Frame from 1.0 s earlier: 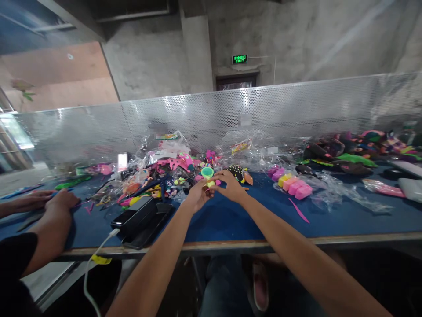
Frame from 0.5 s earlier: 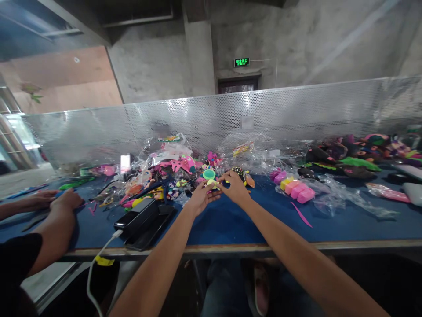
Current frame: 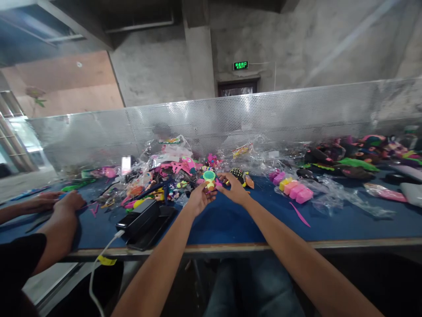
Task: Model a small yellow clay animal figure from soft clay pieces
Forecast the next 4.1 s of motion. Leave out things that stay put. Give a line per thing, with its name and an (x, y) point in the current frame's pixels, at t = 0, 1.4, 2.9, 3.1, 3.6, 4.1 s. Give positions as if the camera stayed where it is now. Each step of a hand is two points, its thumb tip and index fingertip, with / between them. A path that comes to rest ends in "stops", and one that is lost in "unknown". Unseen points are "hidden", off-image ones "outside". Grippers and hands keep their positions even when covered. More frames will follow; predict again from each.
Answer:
small yellow clay animal figure: (210, 185) (218, 186) (217, 191) (217, 190) (219, 184) (219, 185)
left hand: (207, 182)/(212, 184) (217, 188)/(214, 183) (212, 181)/(217, 181) (215, 184)/(218, 183) (210, 181)/(209, 179) (215, 186)/(215, 184)
right hand: (217, 189)/(217, 177) (217, 193)/(215, 185) (218, 198)/(212, 188) (218, 196)/(213, 185) (219, 189)/(217, 181) (218, 192)/(217, 186)

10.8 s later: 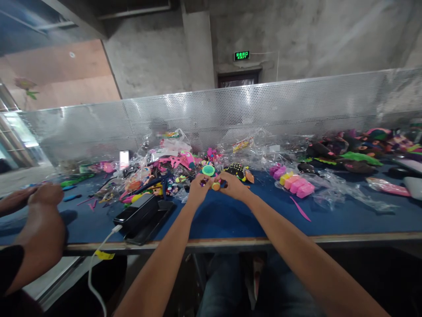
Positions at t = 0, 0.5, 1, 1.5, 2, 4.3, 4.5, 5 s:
left hand: (214, 179)/(213, 183) (211, 177)/(211, 183) (211, 177)/(211, 181) (213, 181)/(213, 176) (216, 186)/(215, 176) (217, 188)/(215, 180) (217, 187)/(214, 178) (213, 183)/(214, 176)
right hand: (217, 189)/(215, 184) (216, 184)/(217, 178) (217, 184)/(217, 178) (216, 182)/(219, 176) (218, 183)/(217, 176) (258, 242)/(250, 233) (222, 182)/(218, 171) (220, 186)/(219, 177)

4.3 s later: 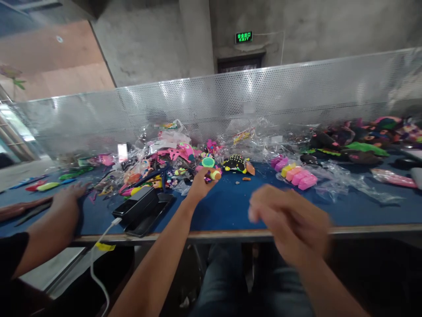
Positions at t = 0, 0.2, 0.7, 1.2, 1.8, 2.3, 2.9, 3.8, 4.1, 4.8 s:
small yellow clay animal figure: (215, 174) (214, 173) (220, 174) (219, 177) (219, 178) (215, 176) (219, 186) stops
left hand: (217, 181)/(215, 173) (217, 180)/(213, 171) (213, 176)/(213, 168) (214, 177)/(215, 173) (215, 183)/(217, 171) (215, 181)/(213, 171) (216, 191)/(220, 183) (177, 163)/(188, 175) (190, 166)/(196, 178) (195, 169)/(201, 180)
right hand: (259, 236)/(250, 228) (222, 175)/(218, 164) (220, 178)/(219, 169) (217, 182)/(216, 174) (220, 183)/(218, 173) (225, 185)/(218, 171) (245, 179)/(244, 175) (251, 159)/(247, 158) (271, 153)/(264, 150) (250, 167)/(247, 166)

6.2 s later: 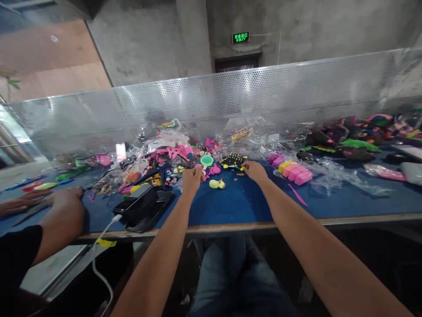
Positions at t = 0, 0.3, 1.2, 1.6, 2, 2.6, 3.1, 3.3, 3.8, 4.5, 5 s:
small yellow clay animal figure: (217, 184) (217, 184) (217, 184) (217, 184) (217, 184) (217, 184) (217, 184) (217, 184) (217, 183) (214, 174) (213, 172)
left hand: (200, 166)/(204, 180) (200, 167)/(204, 180) (219, 175)/(217, 172) (210, 167)/(209, 170) (207, 179)/(208, 176) (207, 182)/(208, 182) (206, 172)/(208, 173) (207, 181)/(213, 173) (216, 188)/(219, 175) (218, 178)/(215, 170) (217, 175)/(214, 168)
right hand: (247, 168)/(241, 165) (239, 169)/(238, 168) (217, 172)/(219, 178) (226, 161)/(228, 163) (229, 163)/(228, 163) (228, 169)/(230, 167) (225, 165)/(232, 170) (229, 159)/(235, 169) (226, 168)/(228, 169) (228, 160)/(229, 167) (223, 166)/(220, 166)

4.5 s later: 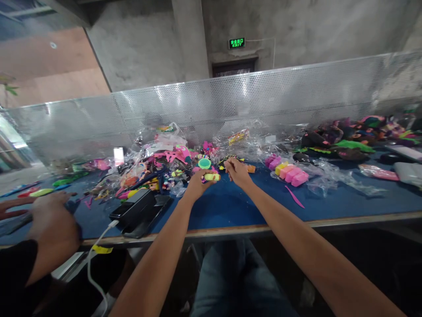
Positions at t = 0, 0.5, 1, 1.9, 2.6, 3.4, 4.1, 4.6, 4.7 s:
small yellow clay animal figure: (212, 177) (210, 175) (211, 176) (209, 176) (209, 175) (209, 176) (208, 176) (206, 175) (201, 170)
left hand: (215, 181)/(213, 173) (214, 178)/(211, 172) (215, 180)/(212, 173) (213, 180)/(211, 172) (213, 179)/(211, 172) (211, 180)/(212, 173) (212, 179)/(210, 173) (210, 177)/(208, 171) (206, 171)/(203, 166)
right hand: (225, 163)/(226, 170) (220, 169)/(217, 169) (218, 171)/(216, 171) (222, 172)/(213, 172) (222, 172)/(213, 171) (221, 173)/(215, 173) (218, 175)/(212, 173) (220, 171)/(215, 169) (218, 175)/(215, 175)

